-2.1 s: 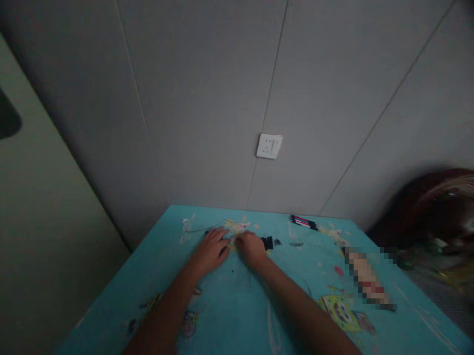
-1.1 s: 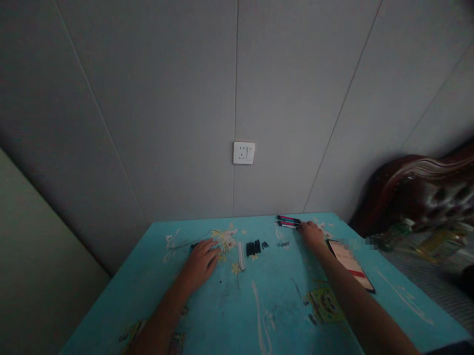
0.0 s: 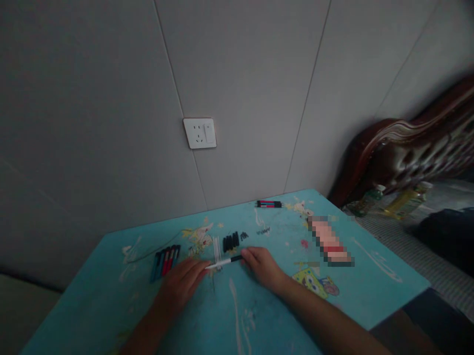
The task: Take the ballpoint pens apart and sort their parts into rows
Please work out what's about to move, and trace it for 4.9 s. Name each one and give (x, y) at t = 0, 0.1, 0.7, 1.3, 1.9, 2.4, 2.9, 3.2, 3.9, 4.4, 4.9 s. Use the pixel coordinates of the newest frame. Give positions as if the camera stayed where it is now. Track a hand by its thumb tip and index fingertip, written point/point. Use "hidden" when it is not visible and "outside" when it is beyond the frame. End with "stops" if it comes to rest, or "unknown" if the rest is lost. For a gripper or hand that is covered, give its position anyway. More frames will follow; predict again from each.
black pen grip section: (236, 258) (239, 256) (236, 255) (228, 268) (218, 268) (219, 269) (219, 268) (219, 268) (228, 274) stops
left hand: (205, 274)/(210, 265) (209, 273)/(215, 266) (207, 270)/(212, 266) (216, 277)/(220, 271) (214, 274)/(211, 274) (215, 276)/(212, 276) (215, 276)/(210, 277) (215, 275)/(212, 274) (221, 282)/(219, 281) stops
right hand: (243, 251)/(243, 266) (244, 252)/(244, 262) (245, 251)/(241, 254) (234, 265)/(233, 271) (254, 245)/(248, 243) (278, 228)/(275, 226) (274, 228)/(271, 224) (272, 231)/(268, 222) (228, 278)/(230, 277) (229, 275)/(227, 266) (228, 277)/(225, 271)

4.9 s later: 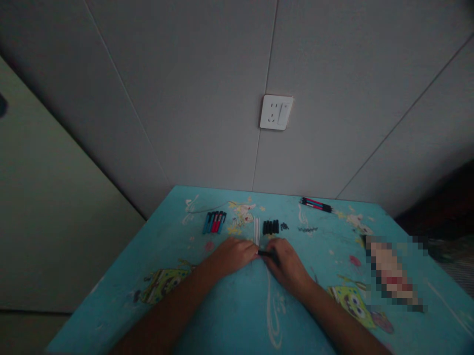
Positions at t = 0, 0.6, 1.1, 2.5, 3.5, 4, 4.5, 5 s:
black pen grip section: (266, 253) (266, 252) (284, 244) (269, 262) (269, 262) (271, 256) (284, 230) (282, 227)
white ink refill: hidden hidden (254, 239) (261, 247) (257, 246) (251, 238) stops
left hand: (257, 258)/(254, 253) (256, 255)/(257, 251) (246, 243)/(246, 243) (253, 249)/(254, 248) (250, 247)/(250, 247) (244, 240)/(244, 241) stops
right hand: (267, 257)/(265, 250) (267, 257)/(265, 252) (283, 248)/(278, 242) (296, 229)/(290, 220) (285, 236)/(284, 234) (274, 258)/(273, 257) (284, 234)/(286, 237) (282, 229)/(283, 226)

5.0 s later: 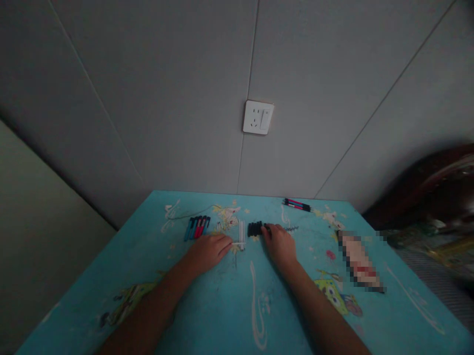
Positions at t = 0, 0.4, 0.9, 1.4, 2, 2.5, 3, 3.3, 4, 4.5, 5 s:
white pen barrel with black clicker: hidden hidden hidden hidden hidden hidden hidden hidden hidden (226, 230) (244, 241)
white ink refill: (238, 244) (238, 244) (241, 246) (253, 231) (246, 233) stops
left hand: (231, 246)/(232, 247) (231, 246)/(232, 247) (234, 249)/(234, 249) (232, 242)/(234, 238) (238, 251)/(244, 244) (238, 251)/(246, 244) (239, 252)/(246, 245) (239, 252)/(246, 244) (237, 249)/(244, 242) (233, 232)/(233, 232) (239, 238)/(239, 240)
right hand: (267, 230)/(268, 227) (270, 235)/(267, 229) (248, 250)/(245, 246) (261, 239)/(262, 245) (250, 248)/(248, 247) (249, 249)/(243, 245) (250, 249)/(244, 243) (249, 249)/(244, 244) (249, 249)/(242, 241) (240, 256)/(239, 237) (253, 245)/(249, 239)

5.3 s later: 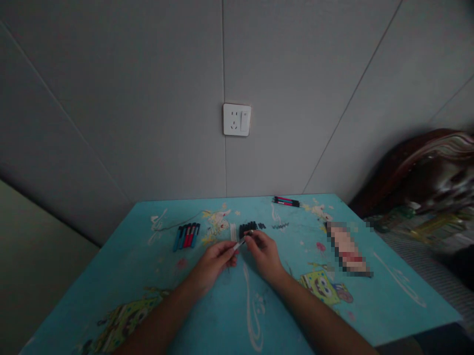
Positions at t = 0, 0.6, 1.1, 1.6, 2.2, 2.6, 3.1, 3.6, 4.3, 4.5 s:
white pen barrel with black clicker: (239, 245) (258, 233) (251, 239) (251, 242) (247, 240) (247, 235) (229, 235) (170, 232) (175, 243) hidden
left hand: (236, 249)/(240, 247) (224, 244)/(222, 246) (222, 234)/(222, 234) (208, 238)/(206, 229) (217, 234)/(220, 232) (229, 247)/(235, 238) (223, 242)/(224, 235) (173, 236)/(173, 228) (174, 227)/(174, 229) (177, 228)/(177, 228)
right hand: (248, 238)/(245, 235) (257, 237)/(255, 233) (250, 244)/(247, 239) (250, 247)/(246, 241) (246, 247)/(243, 240) (247, 242)/(244, 231) (241, 247)/(236, 241) (240, 252)/(233, 252) (305, 212)/(302, 206) (300, 212)/(297, 205)

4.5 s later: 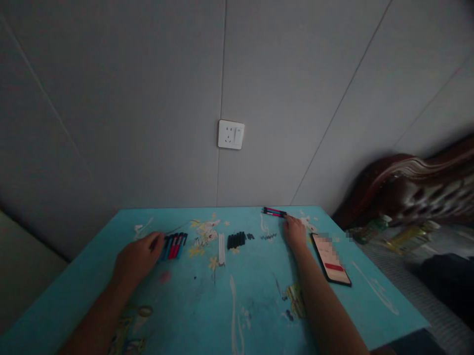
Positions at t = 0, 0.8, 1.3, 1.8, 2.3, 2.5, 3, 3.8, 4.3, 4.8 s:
red ballpoint pen with black grip: (275, 214) (283, 219) (234, 248) (222, 260) (218, 260) stops
right hand: (288, 223)/(285, 216) (287, 223)/(286, 220) (244, 252)/(237, 250) (237, 258)/(236, 272) (237, 258)/(232, 266) (236, 259)/(232, 255) (249, 248)/(245, 244) (282, 236)/(279, 229) stops

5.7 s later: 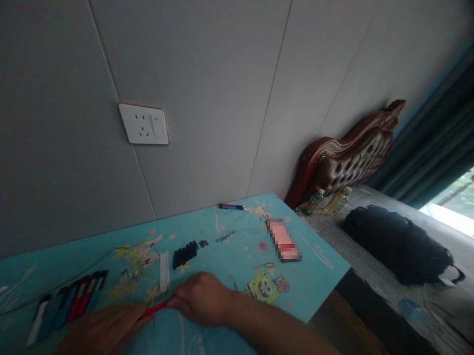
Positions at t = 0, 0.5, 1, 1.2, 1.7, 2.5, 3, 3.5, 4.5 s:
red ballpoint pen with black grip: (156, 309) (155, 304) (155, 306) (154, 309) (152, 303) (128, 290) (88, 291) (124, 292) (148, 282)
black pen grip section: (173, 291) (175, 293) (175, 296) (176, 296) (178, 297) (181, 298) (180, 303) (179, 308) hidden
white ink refill: hidden hidden hidden hidden (168, 296) (156, 294) (137, 283) (151, 297) (159, 276)
right hand: (167, 310)/(181, 304) (171, 306)/(175, 290) (168, 313)/(170, 295) (167, 312)/(166, 302) (176, 296)/(174, 295) (169, 300)/(164, 307) (178, 288)/(170, 291) (162, 312)/(170, 323) (164, 311)/(161, 317)

